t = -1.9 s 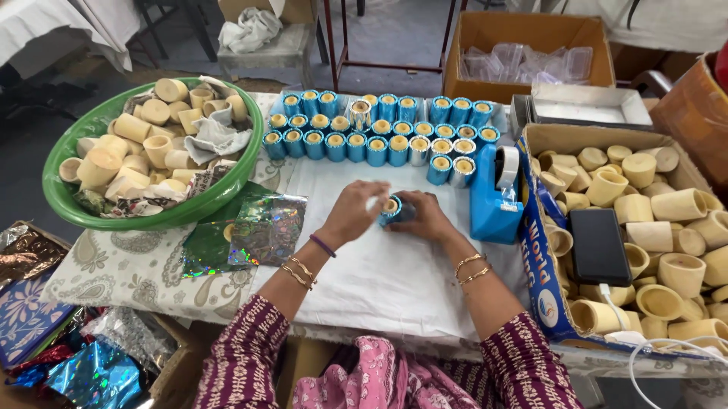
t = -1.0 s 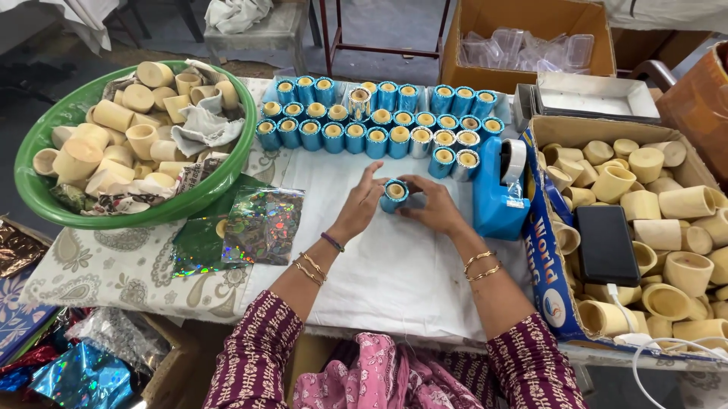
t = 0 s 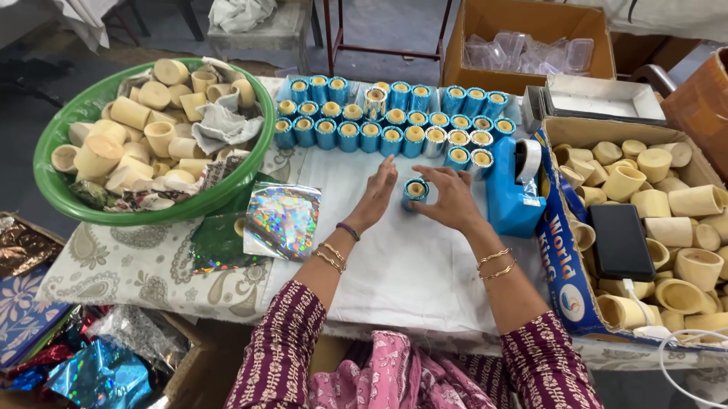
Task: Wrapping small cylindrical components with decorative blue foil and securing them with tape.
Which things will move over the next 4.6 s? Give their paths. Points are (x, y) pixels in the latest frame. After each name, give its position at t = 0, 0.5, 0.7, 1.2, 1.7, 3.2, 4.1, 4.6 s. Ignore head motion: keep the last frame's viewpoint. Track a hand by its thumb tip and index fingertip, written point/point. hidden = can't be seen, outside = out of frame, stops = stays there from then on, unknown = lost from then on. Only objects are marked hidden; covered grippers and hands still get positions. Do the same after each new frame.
blue foil-wrapped cylinder: (415, 193) (432, 155) stops
bare wooden cylinder cup: hidden hidden hidden hidden hidden (400, 222) (416, 206) (425, 197)
white wiping cloth: (227, 125) (227, 125) (227, 125) (227, 125) (227, 125) (227, 125) (446, 181) (419, 188)
left hand: (395, 172)/(394, 157) (407, 179)/(404, 164) (409, 180)/(406, 165) (388, 205)/(372, 179) (237, 146)/(236, 122) (279, 129)/(274, 125) (452, 216)/(460, 191) (424, 192)/(428, 187)
right hand: (410, 207)/(414, 169) (428, 168)/(435, 140) (431, 170)/(439, 144) (400, 215)/(400, 181) (418, 209)/(421, 189) (394, 231)/(395, 205) (437, 178)/(419, 175) (427, 183)/(428, 175)

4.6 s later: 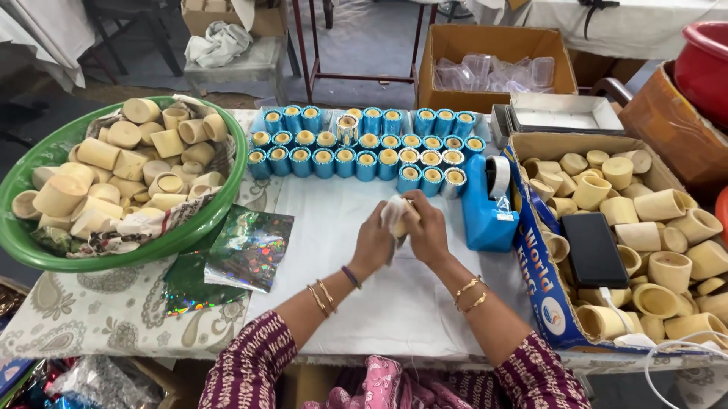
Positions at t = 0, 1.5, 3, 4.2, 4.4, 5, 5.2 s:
bare wooden cylinder cup: (400, 222) (383, 227) hidden (407, 218) (415, 212) (392, 219) (395, 220)
white wiping cloth: (394, 214) (383, 204) (410, 245) (376, 217) (385, 202) (373, 201) (373, 196)
left hand: (399, 217)/(403, 212) (392, 211)/(383, 199) (403, 244)/(405, 232) (385, 200)/(399, 225) (391, 209)/(393, 208) (384, 200)/(391, 218) (383, 199)/(396, 213)
right hand: (400, 208)/(402, 200) (390, 211)/(394, 195) (412, 219)/(401, 214) (403, 217)/(408, 204) (426, 197)/(416, 198) (390, 214)/(395, 204) (388, 218)/(392, 205)

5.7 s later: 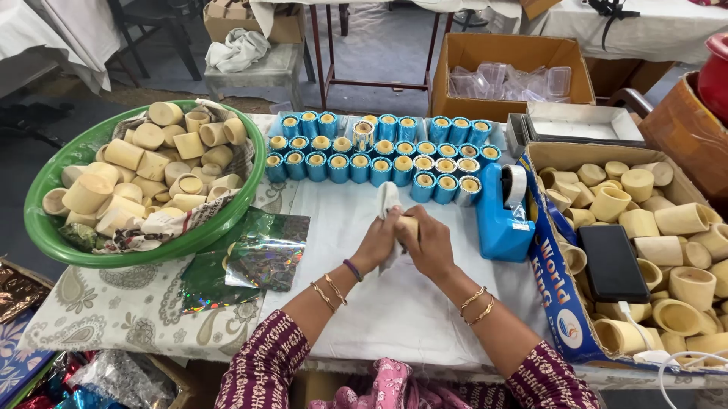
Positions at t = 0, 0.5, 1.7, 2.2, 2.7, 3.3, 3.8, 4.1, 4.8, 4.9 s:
bare wooden cylinder cup: (406, 229) hidden (391, 225) (410, 218) (403, 236) (415, 215) (478, 193) (408, 230) stops
white wiping cloth: (388, 207) (429, 237) (380, 202) (235, 144) (205, 177) stops
blue and silver holographic foil sheet: (268, 249) (268, 249) (268, 249) (268, 249) (249, 247) (304, 205) (414, 235) (405, 250) (406, 234) (406, 234)
left hand: (397, 209)/(404, 222) (422, 238)/(430, 212) (394, 210)/(396, 206) (261, 162)/(236, 133) (291, 221)/(289, 225) (334, 221)/(336, 219) (384, 201)/(394, 194) (380, 202)/(377, 199) (399, 213)/(408, 200) (430, 291)/(448, 280)
right hand: (400, 221)/(405, 219) (436, 204)/(427, 203) (399, 235)/(401, 226) (407, 214)/(419, 214) (397, 228)/(408, 229) (417, 206)/(422, 214) (495, 182)/(489, 181) (397, 248)/(415, 220) (412, 257)/(417, 231) (418, 247)/(417, 226)

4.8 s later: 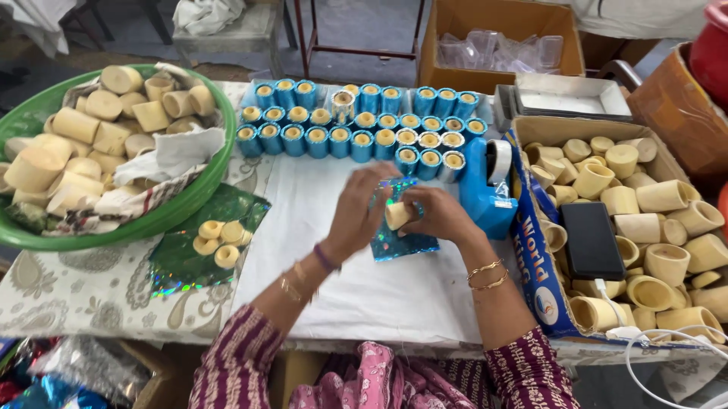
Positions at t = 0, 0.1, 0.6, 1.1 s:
left hand: (388, 191)/(398, 177) (420, 273)/(438, 261) outside (493, 358)/(516, 353)

